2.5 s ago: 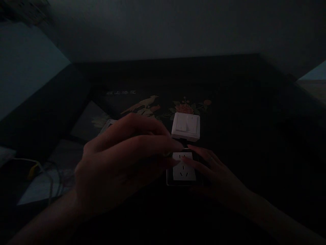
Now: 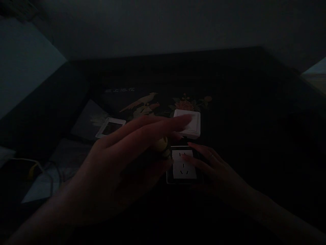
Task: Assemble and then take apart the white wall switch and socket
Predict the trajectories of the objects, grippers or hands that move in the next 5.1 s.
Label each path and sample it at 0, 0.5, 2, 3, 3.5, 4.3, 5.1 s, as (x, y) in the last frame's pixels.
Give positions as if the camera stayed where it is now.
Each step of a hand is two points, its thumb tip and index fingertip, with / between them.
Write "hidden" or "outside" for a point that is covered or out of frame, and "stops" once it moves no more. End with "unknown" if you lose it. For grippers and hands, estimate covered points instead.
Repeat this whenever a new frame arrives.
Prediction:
left hand: (168, 159)/(189, 120) (168, 156)/(189, 134) (163, 153)/(188, 124) (168, 168)/(189, 155) (169, 172)/(187, 161) (171, 168)/(193, 144) (164, 163)/(196, 140)

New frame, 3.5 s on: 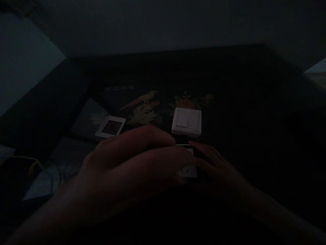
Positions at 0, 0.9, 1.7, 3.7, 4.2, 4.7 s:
yellow and black screwdriver: hidden hidden hidden hidden (108, 120) (118, 113)
white square cover frame: (111, 127) (111, 127) (111, 127) (111, 127) (109, 134) (119, 134)
left hand: (170, 171)/(189, 160) (172, 167)/(195, 143) (165, 161)/(198, 138) unknown
right hand: (193, 176)/(184, 155) (193, 177)/(183, 155) (193, 177)/(184, 156) (185, 174)/(178, 150) stops

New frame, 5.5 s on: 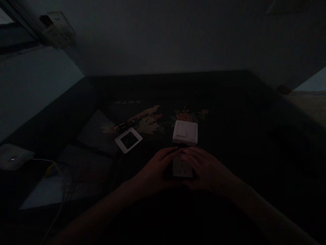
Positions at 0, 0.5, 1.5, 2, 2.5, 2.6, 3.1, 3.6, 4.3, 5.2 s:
white five-hole socket module: (182, 165) (184, 168) (184, 168) (182, 164) (180, 165) (180, 165) (180, 165) (181, 164) (182, 168) (185, 176)
left hand: (180, 186)/(183, 151) (178, 187)/(185, 155) (178, 178)/(181, 152) (174, 161)/(175, 149) (170, 162)/(172, 147) (170, 162)/(172, 147) (170, 162)/(174, 148) (170, 162)/(173, 148) (172, 166)/(175, 150) (175, 173)/(178, 153)
right hand: (184, 177)/(178, 158) (184, 173)/(181, 158) (188, 176)/(184, 163) (187, 175)/(186, 150) (191, 168)/(188, 151) (191, 168)/(189, 152) (192, 168)/(188, 146) (195, 167)/(186, 155) (195, 167)/(193, 170) (198, 156)/(186, 159)

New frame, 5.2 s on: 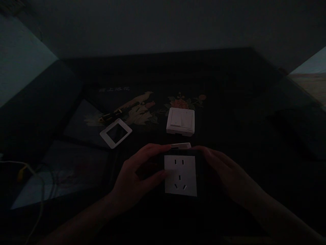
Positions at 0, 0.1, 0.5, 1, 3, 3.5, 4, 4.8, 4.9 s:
white five-hole socket module: (180, 176) (180, 174) (186, 176) (186, 177) (129, 116) (130, 118) (133, 115) (127, 115) (127, 115)
left hand: (168, 170)/(172, 148) (170, 170)/(173, 147) (174, 183)/(175, 161) (172, 177)/(169, 177) (130, 143)/(135, 142) (132, 143)/(138, 143) (132, 144)/(137, 142) (117, 134)/(121, 134) (119, 135)/(123, 134)
right hand: (195, 150)/(182, 152) (191, 164)/(176, 156) (182, 169)/(175, 158) (182, 171)/(177, 160) (126, 111)/(128, 110) (129, 113)/(132, 110) (133, 109)/(134, 104) (120, 139)/(120, 132) (120, 136)/(120, 129)

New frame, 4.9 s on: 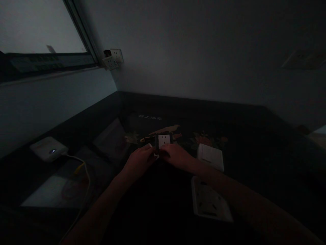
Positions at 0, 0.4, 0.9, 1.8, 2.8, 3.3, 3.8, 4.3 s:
white socket mounting box: (210, 200) (210, 200) (190, 196) (164, 169) (138, 128) (140, 132) (141, 134) (143, 135)
left hand: (154, 156)/(157, 156) (161, 167)/(165, 164) (157, 161)/(160, 161) (149, 145)/(153, 139) (138, 127)/(135, 123) (141, 132)/(138, 128) unknown
right hand: (157, 158)/(156, 151) (202, 173)/(197, 173) (199, 224)/(185, 192) (168, 188)/(162, 160) (241, 195)/(234, 188) (239, 188)/(231, 183) (221, 167)/(218, 155) (212, 171)/(215, 151)

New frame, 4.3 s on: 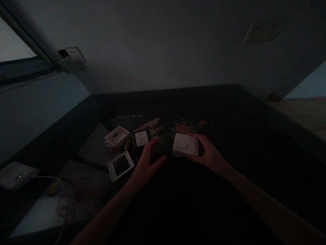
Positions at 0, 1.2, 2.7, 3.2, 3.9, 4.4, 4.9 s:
yellow and black screwdriver: (129, 144) (126, 143) (167, 167) (174, 159) stops
white wall switch with box: (185, 146) (178, 175) (189, 159) (177, 172) (172, 183) (170, 184) (173, 180)
left hand: (164, 155)/(159, 140) (128, 145)/(126, 142) (164, 170)/(167, 161) (173, 185)/(166, 149) (175, 195)/(170, 156) (176, 188)/(172, 164) (183, 193)/(176, 171)
right hand: (186, 156)/(188, 137) (180, 191)/(182, 158) (190, 171)/(196, 148) (180, 188)/(184, 159) (167, 214)/(177, 163) (173, 218)/(178, 161) (182, 201)/(176, 166)

